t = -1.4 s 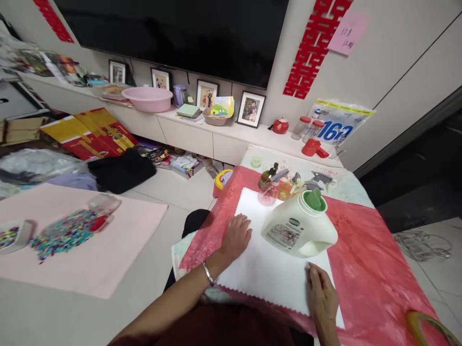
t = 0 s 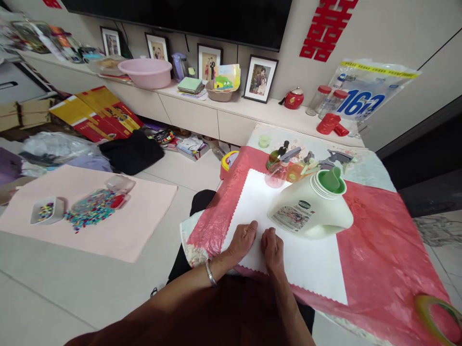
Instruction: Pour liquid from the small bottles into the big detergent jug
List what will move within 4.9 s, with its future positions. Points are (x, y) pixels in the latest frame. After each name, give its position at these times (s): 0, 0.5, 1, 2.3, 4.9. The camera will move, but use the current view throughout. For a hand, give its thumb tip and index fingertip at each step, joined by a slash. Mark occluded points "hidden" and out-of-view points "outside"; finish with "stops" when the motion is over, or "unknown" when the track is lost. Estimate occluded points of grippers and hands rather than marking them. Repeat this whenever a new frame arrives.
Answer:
left hand: (257, 219)/(251, 239) (257, 216)/(253, 241) (265, 219)/(260, 249) (268, 229)/(262, 258) (285, 181)/(274, 162)
right hand: (273, 227)/(265, 248) (283, 230)/(275, 253) (292, 234)/(281, 258) (290, 238)/(279, 263) unknown

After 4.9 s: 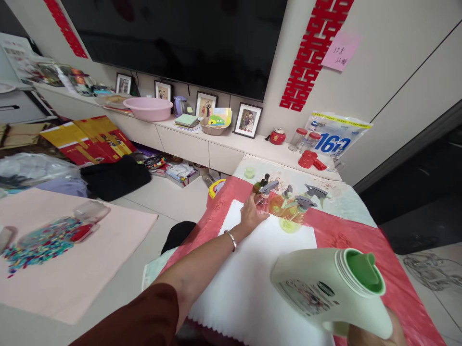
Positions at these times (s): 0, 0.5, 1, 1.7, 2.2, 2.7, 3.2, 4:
clear pink spray bottle: (261, 206) (246, 242) (245, 252) (244, 251) (243, 250) (243, 250) (241, 253) (247, 249)
gray and peach trigger spray head: (271, 186) (256, 220) (262, 231) (260, 234) (256, 235) (254, 231) (253, 234) (307, 202)
left hand: (267, 215)/(257, 194) (254, 257)/(244, 229) (255, 267)/(245, 232) (253, 261)/(251, 235) (254, 256)/(250, 238) (256, 259)/(250, 245) (257, 256)/(258, 248) (257, 270)/(247, 233)

